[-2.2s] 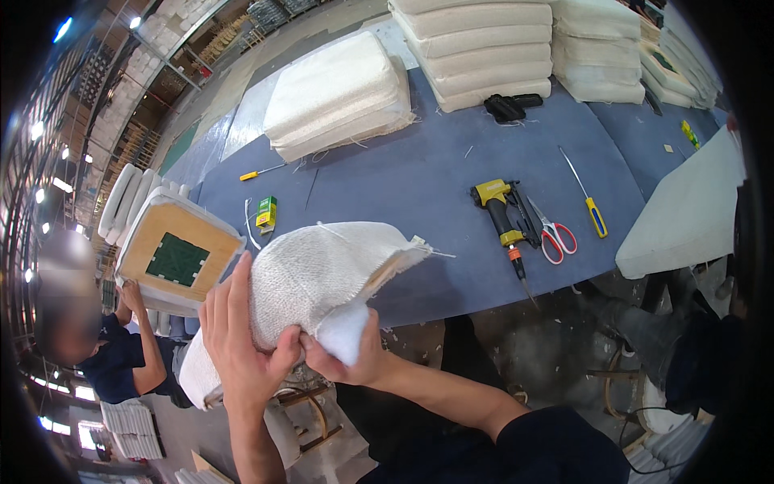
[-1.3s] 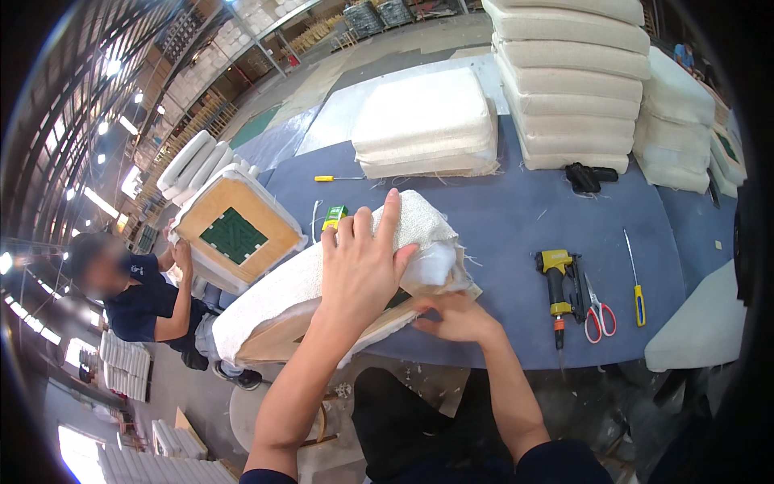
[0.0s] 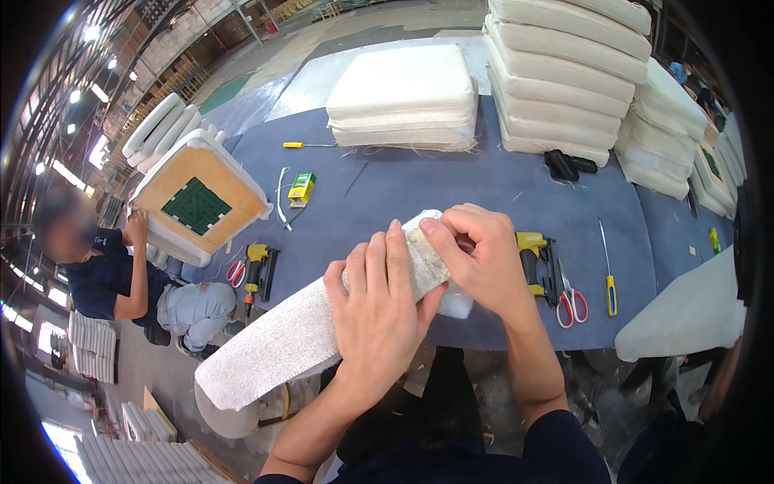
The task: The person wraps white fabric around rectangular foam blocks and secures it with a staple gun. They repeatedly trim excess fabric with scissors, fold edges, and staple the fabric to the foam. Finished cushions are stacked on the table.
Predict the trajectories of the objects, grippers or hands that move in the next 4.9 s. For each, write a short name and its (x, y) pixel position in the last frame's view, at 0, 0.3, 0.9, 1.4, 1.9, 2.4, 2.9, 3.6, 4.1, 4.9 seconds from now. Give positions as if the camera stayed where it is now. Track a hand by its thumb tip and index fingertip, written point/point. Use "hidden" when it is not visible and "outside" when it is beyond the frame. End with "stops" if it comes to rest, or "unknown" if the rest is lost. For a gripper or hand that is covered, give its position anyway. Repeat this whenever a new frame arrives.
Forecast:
white fabric-covered seat cushion with wooden base: (327, 317) (316, 303) (310, 248) (307, 241) (303, 248) (296, 254) (332, 289) (302, 244) (303, 240) (307, 245)
yellow and black pneumatic staple gun: (536, 264) (536, 264) (536, 264) (540, 258) (477, 257) (413, 250) (430, 400) (347, 253) (393, 207) (344, 287)
small flat beige scraper card: (426, 254) (417, 234) (493, 254) (510, 260) stops
left hand: (428, 290)/(393, 225) (418, 274)/(386, 213) (373, 190)/(350, 137) (380, 180)/(357, 128) (378, 188)/(357, 134) (364, 200)/(355, 136) (338, 292)/(344, 196) (308, 173)/(320, 145) (324, 192)/(343, 149) (290, 152)/(310, 152)
right hand: (426, 226)/(442, 241) (415, 209)/(430, 220) (496, 267)/(506, 254) (521, 269)/(542, 242) (467, 244)/(470, 233) (391, 247)/(399, 230) (386, 329)/(395, 307) (340, 273)/(349, 256) (375, 250)/(387, 222) (344, 301)/(349, 281)

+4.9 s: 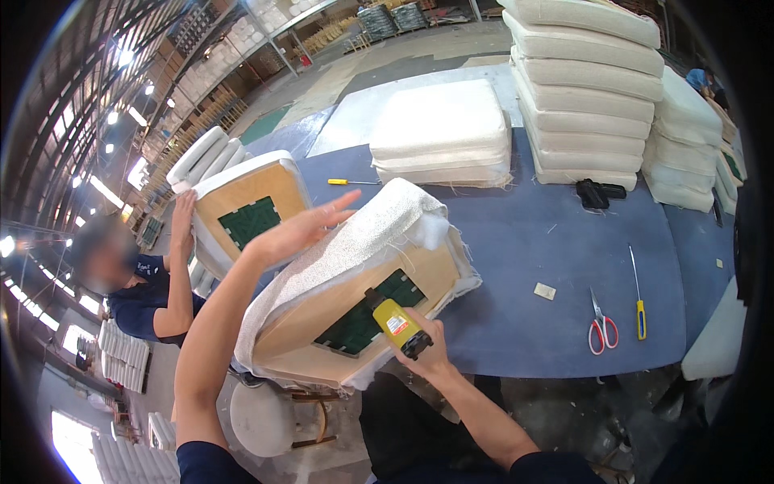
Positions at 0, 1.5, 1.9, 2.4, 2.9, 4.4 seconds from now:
white fabric-covered seat cushion with wooden base: (357, 284) (348, 287) (343, 287) (345, 293) (337, 299) (364, 322)
yellow and black pneumatic staple gun: (398, 324) (389, 285) (372, 326) (385, 296) (362, 325) (475, 327)
left hand: (342, 201)/(357, 198) (356, 264)/(373, 209) (314, 232)/(330, 214) (333, 266)/(344, 226) (305, 276)/(318, 225) (314, 391)/(286, 323)
right hand: (389, 334)/(394, 316) (383, 300)/(387, 285) (358, 338)/(370, 318) (364, 314)/(375, 294) (354, 339)/(363, 322) (471, 343)/(486, 318)

